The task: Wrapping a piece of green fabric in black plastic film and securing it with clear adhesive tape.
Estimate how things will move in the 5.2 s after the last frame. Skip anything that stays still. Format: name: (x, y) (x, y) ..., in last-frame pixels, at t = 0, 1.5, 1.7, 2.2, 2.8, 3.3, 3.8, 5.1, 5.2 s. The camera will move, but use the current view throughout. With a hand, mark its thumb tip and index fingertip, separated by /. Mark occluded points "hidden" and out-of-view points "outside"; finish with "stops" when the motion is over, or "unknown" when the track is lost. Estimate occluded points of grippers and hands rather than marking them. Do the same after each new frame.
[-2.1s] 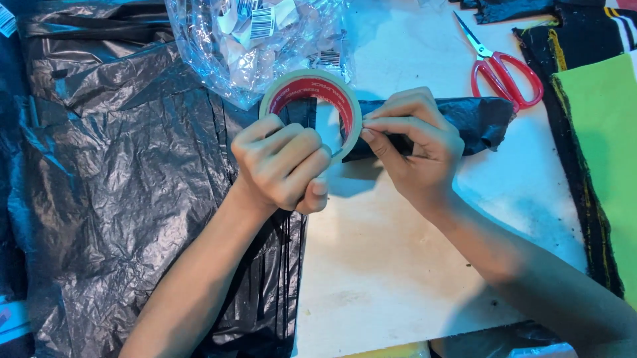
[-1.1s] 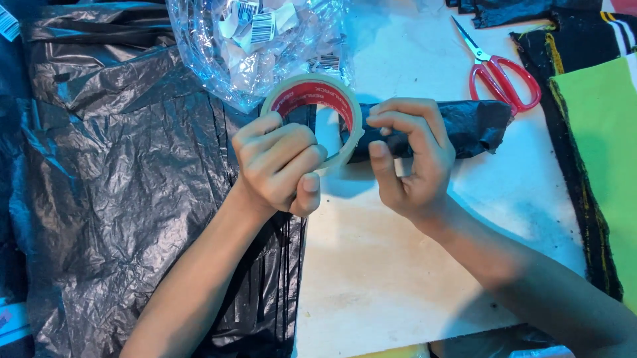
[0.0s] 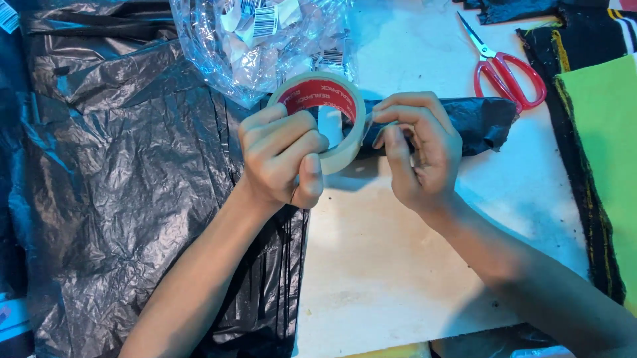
roll of clear tape with red core: (317, 121) (330, 132) (330, 133) (336, 146) (333, 148) (332, 158) (331, 160) (327, 150) (327, 152)
red-handled scissors: (499, 64) (499, 64) (499, 64) (499, 64) (499, 64) (499, 64) (499, 64) (444, 141) (436, 141)
left hand: (317, 161)/(322, 158) (335, 160)/(309, 157) (334, 153)/(310, 156) (362, 159)/(335, 112) (351, 188)/(347, 55) (346, 204)/(372, 171) (351, 181)/(373, 127) (349, 177)/(366, 114) (351, 180)/(367, 120)
right hand: (394, 128)/(376, 117) (417, 128)/(393, 133) (390, 138)/(396, 122) (365, 121)/(387, 96) (371, 107)/(377, 75) (364, 129)/(358, 79) (493, 32)/(492, 44) (432, 182)/(437, 124) (429, 172)/(431, 119)

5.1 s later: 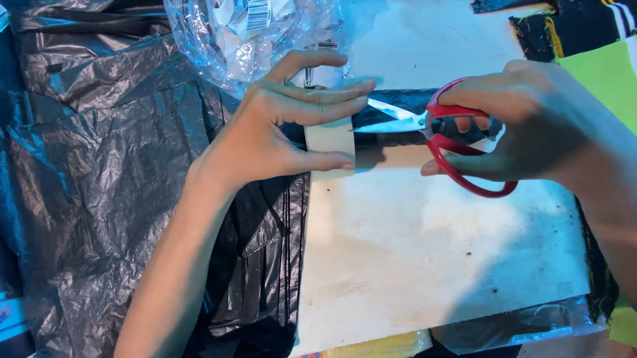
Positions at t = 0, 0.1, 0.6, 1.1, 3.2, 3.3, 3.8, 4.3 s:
red-handled scissors: (446, 127) (437, 127) (419, 117) (509, 47) (488, 62) stops
left hand: (352, 166)/(368, 101) (354, 169)/(369, 107) (352, 172)/(368, 94) (343, 123)/(353, 71) (340, 116)/(354, 72) (340, 115)/(354, 71) (345, 117)/(335, 42) (348, 161)/(333, 49)
right hand: (434, 171)/(437, 112) (430, 160)/(431, 107) (432, 135)/(422, 90) (510, 71)/(532, 28) unknown

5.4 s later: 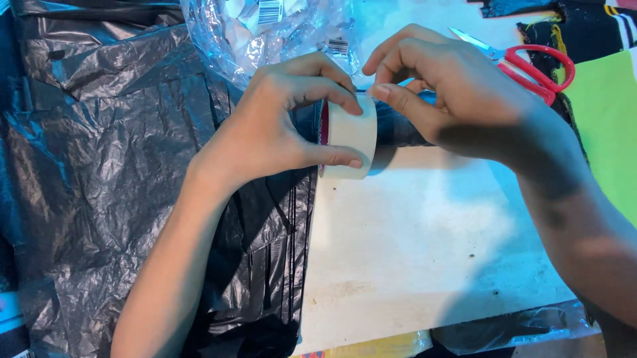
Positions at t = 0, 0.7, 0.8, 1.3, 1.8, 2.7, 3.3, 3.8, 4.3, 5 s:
roll of clear tape with red core: (347, 135) (349, 137) (348, 138) (353, 136) (354, 150) (351, 170) (350, 155) (353, 164) (353, 162) (349, 156)
red-handled scissors: (518, 65) (518, 65) (518, 65) (518, 65) (512, 66) (509, 67) (515, 96) (453, 143) (433, 145) (459, 126)
left hand: (366, 163)/(360, 122) (369, 165)/(325, 105) (367, 171)/(325, 96) (368, 176)/(340, 118) (365, 197)/(395, 142) (367, 162)/(393, 119) (358, 164)/(380, 111) (366, 188)/(394, 133) (365, 191)/(394, 138) (366, 186)/(395, 101)
right hand: (377, 92)/(382, 92) (368, 104)/(370, 103) (367, 106)/(371, 106) (386, 93)/(389, 90) (396, 113)/(392, 105) (509, 83)/(522, 54) (514, 150)/(517, 60) (458, 183)/(453, 115) (437, 180)/(432, 123) (464, 158)/(455, 109)

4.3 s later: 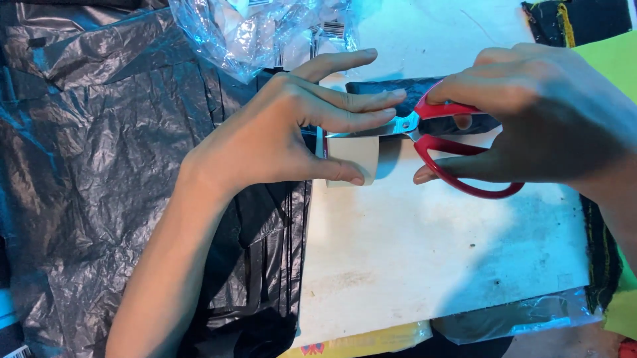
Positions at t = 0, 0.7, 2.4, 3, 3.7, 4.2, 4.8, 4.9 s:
roll of clear tape with red core: (350, 151) (345, 145) (445, 13) stops
red-handled scissors: (434, 132) (461, 112) (522, 40) stops
bundle wrapped in black plastic: (423, 101) (423, 101) (423, 101) (423, 101) (420, 115) (425, 111) (422, 146) (412, 152)
short strip of clear tape: hidden (376, 77) (357, 66) (371, 102) (365, 98) (387, 59) hidden hidden
left hand: (363, 181)/(393, 124) (364, 176)/(394, 84) (360, 102)/(379, 82) (380, 181)/(420, 130) (354, 97)/(343, 82) (341, 145)/(396, 70) (374, 108)/(336, 6) (372, 107)/(339, 8)
right hand: (438, 169)/(433, 109) (466, 145)/(458, 94) (466, 17)/(473, 16) (408, 89)/(403, 85) (392, 178)/(391, 96) (391, 140)/(389, 98) (388, 107)/(382, 121) (384, 109)/(373, 126)

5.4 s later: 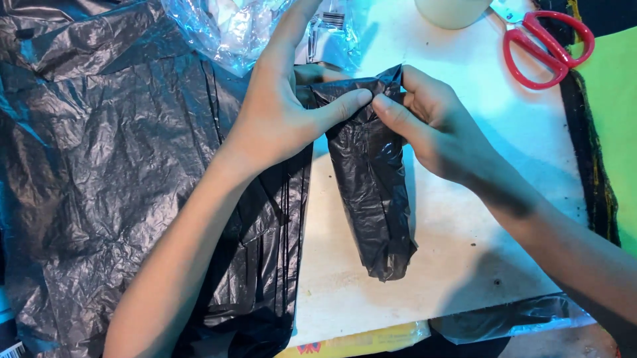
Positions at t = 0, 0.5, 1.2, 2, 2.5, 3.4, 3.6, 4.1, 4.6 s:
bundle wrapped in black plastic: (370, 174) (379, 173) (382, 187) (380, 185) (384, 189) (382, 187) (382, 190) (378, 192) (377, 194)
short strip of clear tape: hidden hidden hidden (435, 55) (438, 42) (447, 9) (425, 21) (397, 46) (375, 55)
left hand: (364, 90)/outside (368, 104)/outside (373, 123)/(379, 81) (369, 117)/(379, 117) (377, 146)/(375, 110) (375, 151)/(365, 88) (374, 149)/(365, 88) (358, 132)/(373, 107) (353, 120)/(368, 101)
right hand: (378, 105)/(357, 88) (386, 109)/(374, 86) unknown

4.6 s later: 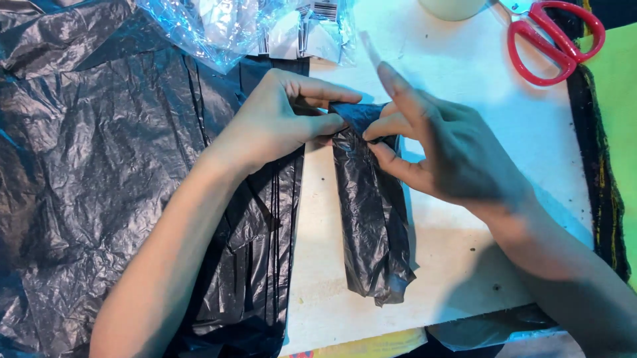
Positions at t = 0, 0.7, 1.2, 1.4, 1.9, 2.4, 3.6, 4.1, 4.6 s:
short strip of clear tape: (371, 50) (434, 30) (425, 30) (441, 23) (435, 29) (441, 27) (434, 30) (442, 21) hidden
left hand: (348, 120)/(364, 98) (348, 132)/(360, 103) (361, 122)/(366, 104) (364, 104)/(368, 97) (362, 104)/(366, 93) (368, 108)/(370, 100) (365, 100)/(364, 97) (366, 105)/(365, 98) (366, 100)/(363, 100)
right hand: (369, 147)/(388, 75) (417, 109)/(413, 83) (387, 121)/(430, 56) (388, 108)/(446, 42) (381, 108)/(426, 46) (372, 123)/(440, 43) (382, 100)/(433, 44) (381, 97)/(441, 32) (372, 108)/(437, 33)

